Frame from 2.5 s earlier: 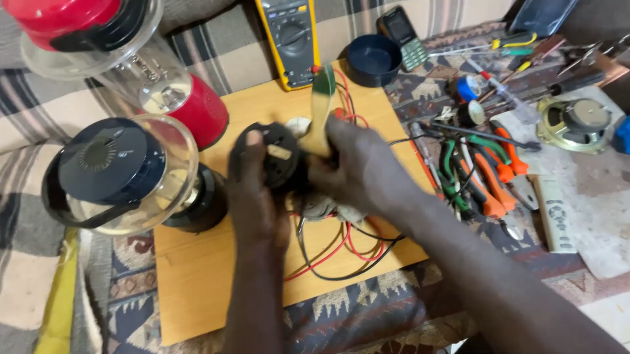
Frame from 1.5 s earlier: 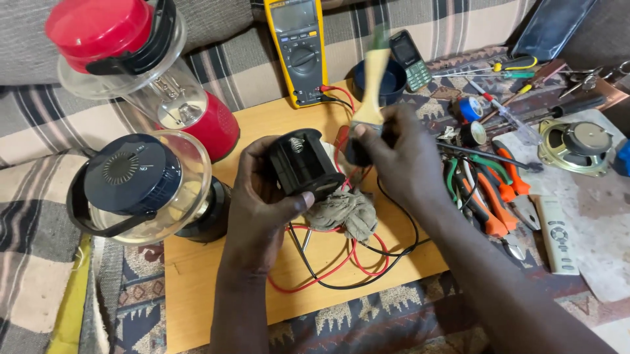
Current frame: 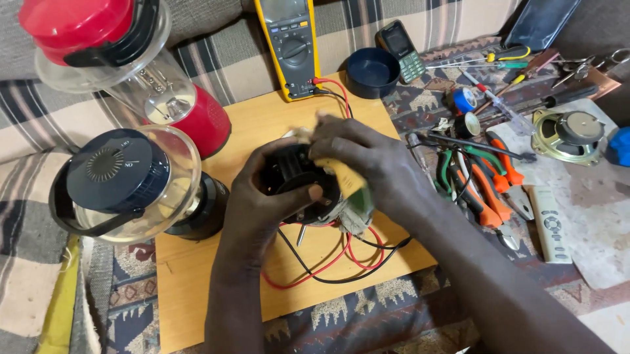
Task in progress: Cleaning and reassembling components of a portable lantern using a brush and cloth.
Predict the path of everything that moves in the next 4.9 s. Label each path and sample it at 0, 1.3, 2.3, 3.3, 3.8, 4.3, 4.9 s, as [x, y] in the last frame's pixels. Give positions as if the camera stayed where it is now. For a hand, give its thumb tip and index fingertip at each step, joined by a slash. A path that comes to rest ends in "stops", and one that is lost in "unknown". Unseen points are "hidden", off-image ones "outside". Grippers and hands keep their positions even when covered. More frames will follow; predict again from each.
black cylindrical battery holder: [297, 181] [290, 166] [268, 150] [256, 154] [266, 159] [259, 159] [259, 167]
paintbrush with green-tipped wooden handle: [345, 179] [343, 139] [327, 119] stops
gray-beige cleaning rag: [346, 214] [346, 214] [326, 201] [338, 187] [326, 193] [331, 183] [302, 177]
left hand: [320, 190]/[298, 145] [299, 181]/[269, 132] [264, 146]/[252, 123] [239, 151]/[245, 146] [260, 151]/[248, 138] [246, 148]/[241, 142] [242, 151]/[251, 144]
right hand: [333, 164]/[315, 157] [352, 141]/[361, 130] [314, 148]/[315, 151] [326, 165]/[333, 151] [307, 167]/[303, 160] [323, 154]/[336, 136] [316, 187]/[301, 138]

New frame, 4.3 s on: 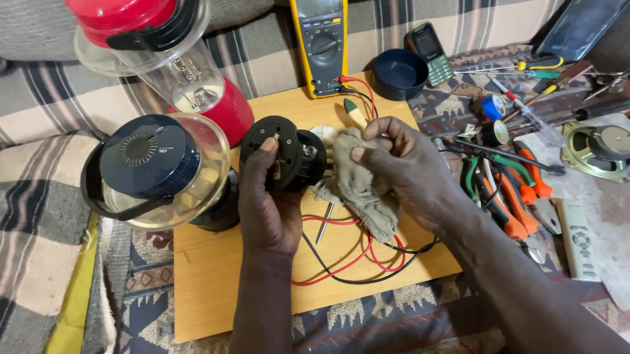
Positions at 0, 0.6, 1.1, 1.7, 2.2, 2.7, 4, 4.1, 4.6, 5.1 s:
black cylindrical battery holder: [283, 155] [283, 163] [279, 160] [285, 158] [290, 156] [277, 155] [283, 146] [283, 148] [301, 153] [288, 158]
gray-beige cleaning rag: [362, 185] [330, 176] [326, 174] [328, 171] [331, 174] [355, 185] [352, 182] [350, 178] [337, 175] [321, 188]
left hand: [272, 144]/[267, 137] [268, 146]/[276, 139] [268, 147]/[274, 138] [278, 138]/[276, 144] [289, 138]/[271, 134] [265, 144]/[264, 137] [275, 135]/[268, 142] [277, 134]/[267, 144] [301, 136]/[288, 145] [283, 147]/[294, 144]
right hand: [351, 154]/[364, 137] [338, 188]/[328, 137] [314, 203]/[320, 150] [316, 195]/[329, 151] [319, 196]/[328, 159] [366, 155]/[368, 140] [357, 151]/[372, 138] [338, 164]/[351, 142] [342, 188]/[333, 140] [306, 217]/[319, 142]

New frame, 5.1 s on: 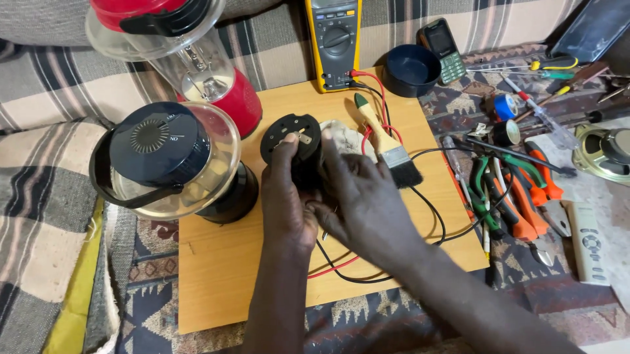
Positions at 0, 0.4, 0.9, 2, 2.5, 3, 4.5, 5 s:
black cylindrical battery holder: [295, 150] [302, 153] [299, 154] [302, 149] [292, 148] [310, 149] [298, 161] [296, 159]
gray-beige cleaning rag: [329, 182] [334, 174] [328, 177] [335, 172] [366, 180] [368, 188] [368, 181] [368, 178]
left hand: [292, 139]/[302, 137] [295, 139]/[306, 141] [294, 140]/[307, 139] [297, 141]/[286, 149] [280, 133]/[291, 137] [308, 136]/[309, 134] [275, 132]/[290, 147] [272, 133]/[288, 146]
right hand: [311, 211]/[327, 135] [328, 187]/[336, 128] [325, 193]/[322, 121] [338, 191]/[335, 137] [358, 146]/[360, 133] [344, 155]/[352, 141] [357, 149]/[371, 156] [352, 143]/[357, 139]

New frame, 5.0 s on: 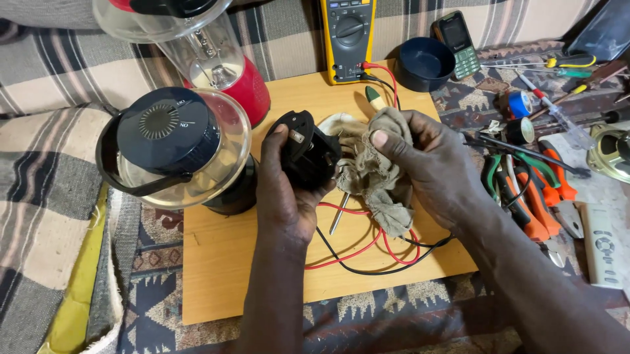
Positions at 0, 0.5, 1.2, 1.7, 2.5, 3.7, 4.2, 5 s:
black cylindrical battery holder: [305, 150] [302, 154] [322, 154] [315, 154] [308, 159] [313, 162] [313, 160] [309, 155]
gray-beige cleaning rag: [379, 172] [350, 170] [344, 181] [341, 177] [343, 178] [334, 187] [336, 183] [337, 176]
left hand: [282, 123]/[297, 137] [289, 125]/[302, 138] [300, 106]/[327, 124] [283, 116]/[311, 129] [270, 118]/[293, 124] [281, 120]/[305, 135] [281, 120]/[312, 139] [277, 115]/[300, 149]
right hand: [364, 136]/[368, 132] [341, 189]/[336, 160] [317, 203]/[331, 181] [318, 201]/[326, 173] [324, 195]/[339, 184] [314, 205]/[328, 194] [315, 202]/[341, 193] [328, 203]/[331, 174]

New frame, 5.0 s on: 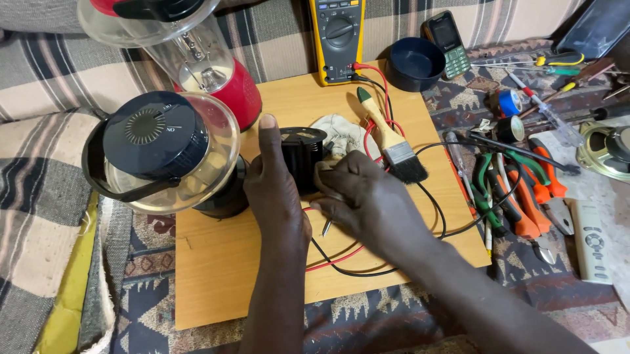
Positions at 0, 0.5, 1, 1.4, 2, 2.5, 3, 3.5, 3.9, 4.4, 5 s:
gray-beige cleaning rag: [329, 179] [333, 178] [334, 191] [326, 194] [346, 197] [335, 182] [331, 179] [356, 190] [326, 186] [327, 185] [362, 195]
left hand: [266, 120]/[291, 152] [254, 122]/[272, 125] [265, 119]/[293, 135] [269, 123]/[286, 127] [265, 124]/[290, 134] [259, 116]/[271, 118] [260, 119]/[290, 134] [252, 121]/[256, 108] [271, 120]/[299, 140] [275, 114]/[310, 131] [264, 116]/[309, 130]
right hand: [320, 206]/[323, 177] [315, 197]/[321, 179] [315, 201]/[314, 176] [306, 208]/[315, 196] [318, 190]/[312, 173] [323, 201]/[327, 177] [320, 193]/[329, 181] [339, 171]/[331, 177] [314, 207]/[313, 194] [315, 205]/[317, 183] [339, 167]/[325, 174]

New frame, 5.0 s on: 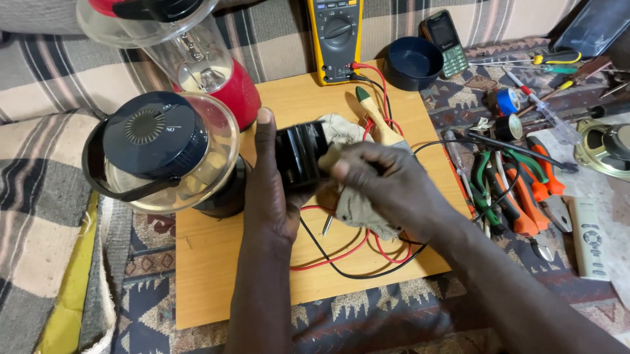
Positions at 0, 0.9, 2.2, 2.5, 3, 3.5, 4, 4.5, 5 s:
black cylindrical battery holder: [301, 155] [292, 158] [297, 157] [302, 155] [296, 158] [308, 173] [302, 173] [298, 174] [295, 175]
gray-beige cleaning rag: [359, 197] [355, 181] [333, 172] [336, 179] [361, 179] [355, 190] [351, 179] [325, 166] [321, 175]
left hand: [261, 119]/[307, 132] [244, 121]/[294, 129] [268, 146]/[274, 159] [269, 147]/[280, 146] [258, 144]/[270, 129] [275, 147]/[293, 143] [273, 155]/[280, 157] [277, 159]/[283, 164] [267, 161]/[273, 166]
right hand: [337, 169]/[323, 175] [354, 135]/[344, 152] [333, 196]/[330, 170] [340, 191]/[336, 159] [351, 162]/[356, 155] [339, 160]/[325, 141] [336, 168]/[346, 176] [305, 210]/[306, 174] [299, 208]/[308, 166]

